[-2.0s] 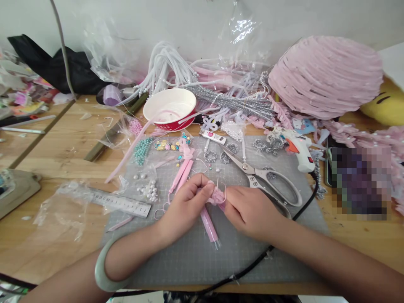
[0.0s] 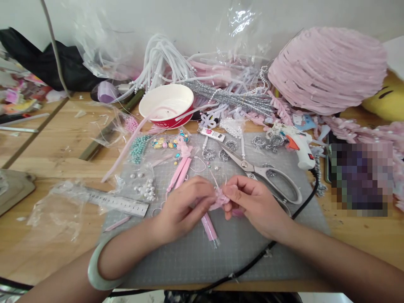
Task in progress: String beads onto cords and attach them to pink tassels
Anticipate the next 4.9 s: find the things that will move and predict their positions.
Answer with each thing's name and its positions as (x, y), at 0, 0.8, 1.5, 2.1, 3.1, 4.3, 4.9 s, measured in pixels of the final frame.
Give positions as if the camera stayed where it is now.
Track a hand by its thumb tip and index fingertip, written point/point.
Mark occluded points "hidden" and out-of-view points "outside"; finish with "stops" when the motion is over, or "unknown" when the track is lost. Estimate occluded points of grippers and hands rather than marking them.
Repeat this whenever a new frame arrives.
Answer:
small pink ruffled ribbon piece: (219, 199) (219, 200) (220, 200) (219, 188) (219, 195) (219, 191) (218, 199)
left hand: (210, 199)/(218, 200) (217, 226)/(220, 223) (209, 222)/(210, 223) (215, 198)/(215, 188) (211, 204)/(209, 209) (210, 194)/(206, 204) (211, 198)/(211, 204)
right hand: (222, 188)/(227, 198) (223, 203)/(229, 215) (223, 195)/(224, 202) (221, 189)/(224, 196) (224, 204)/(225, 210) (223, 198)/(223, 191) (220, 197)/(213, 195)

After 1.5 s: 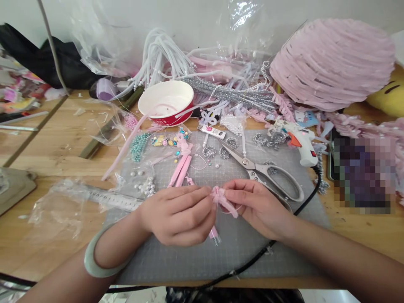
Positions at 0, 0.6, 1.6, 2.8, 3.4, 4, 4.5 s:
small pink ruffled ribbon piece: (220, 198) (219, 186) (219, 193) (219, 189) (218, 197) (214, 202) (209, 197)
left hand: (210, 220)/(210, 221) (215, 195)/(216, 186) (212, 202)/(209, 206) (210, 191)/(206, 202) (212, 196)/(211, 201) (209, 201)/(203, 207) (213, 198)/(205, 200)
right hand: (223, 192)/(224, 200) (222, 187)/(224, 193) (225, 202)/(226, 208) (224, 195)/(223, 188) (220, 195)/(214, 192) (219, 196)/(218, 200) (219, 196)/(218, 200)

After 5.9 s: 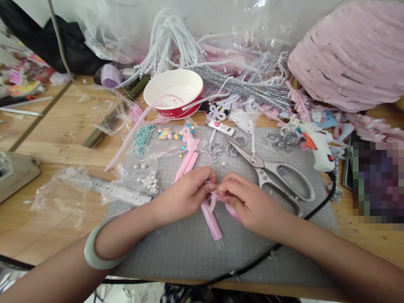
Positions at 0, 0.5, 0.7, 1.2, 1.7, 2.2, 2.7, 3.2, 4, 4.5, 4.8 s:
small pink ruffled ribbon piece: (214, 195) (220, 195) (219, 194) (213, 192) (215, 196) (217, 197) (219, 192) (219, 197) (211, 200) (211, 207) (213, 195)
left hand: (214, 183)/(214, 192) (213, 189)/(215, 197) (213, 197)/(216, 202) (220, 195)/(220, 193) (215, 193)/(209, 205) (214, 188)/(209, 203) (218, 190)/(218, 195) (222, 192)/(219, 200) (223, 187)/(218, 196) (226, 194)/(219, 201) (227, 191)/(220, 195)
right hand: (225, 194)/(227, 204) (227, 188)/(230, 193) (226, 189)/(230, 195) (228, 195)/(227, 200) (225, 202)/(227, 211) (225, 200)/(224, 209) (231, 191)/(221, 190) (226, 196)/(229, 205) (220, 202)/(223, 210) (221, 206)/(227, 220) (225, 195)/(227, 206)

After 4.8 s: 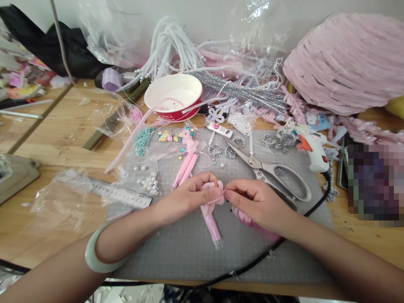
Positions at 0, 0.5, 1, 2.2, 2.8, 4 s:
small pink ruffled ribbon piece: (213, 195) (213, 194) (213, 198) (212, 192) (215, 197) (215, 187)
left hand: (226, 191)/(219, 195) (221, 195)/(217, 193) (222, 192)/(209, 193) (225, 193)/(221, 195) (222, 183)/(214, 193) (217, 188)/(219, 188)
right hand: (224, 195)/(227, 206) (222, 194)/(224, 206) (225, 200)/(226, 203) (227, 199)/(227, 204) (224, 204)/(220, 200) (225, 187)/(222, 194)

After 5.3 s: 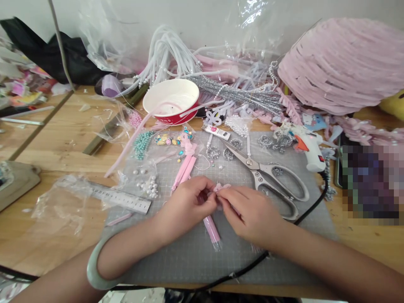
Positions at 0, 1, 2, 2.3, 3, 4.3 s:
small pink ruffled ribbon piece: (218, 190) (213, 221) (170, 202) (148, 166) (224, 167) (225, 118)
left hand: (216, 196)/(217, 200) (211, 223)/(210, 224) (175, 179)/(164, 182) (152, 144)/(149, 150) (229, 169)/(225, 173) (240, 127)/(242, 136)
right hand: (223, 201)/(215, 199) (225, 219)/(233, 231) (244, 193)/(250, 209) (234, 186)/(227, 189) (233, 169)/(227, 157) (235, 129)/(214, 125)

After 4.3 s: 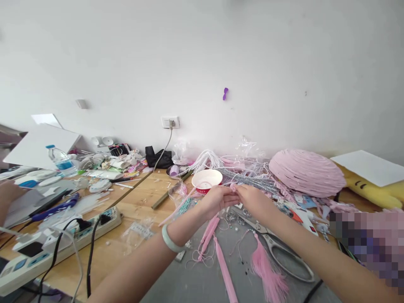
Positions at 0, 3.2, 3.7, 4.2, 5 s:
right hand: (238, 194)/(229, 192) (221, 185)/(220, 189) (255, 228)/(256, 233) (256, 238)/(259, 242) (255, 237)/(255, 240)

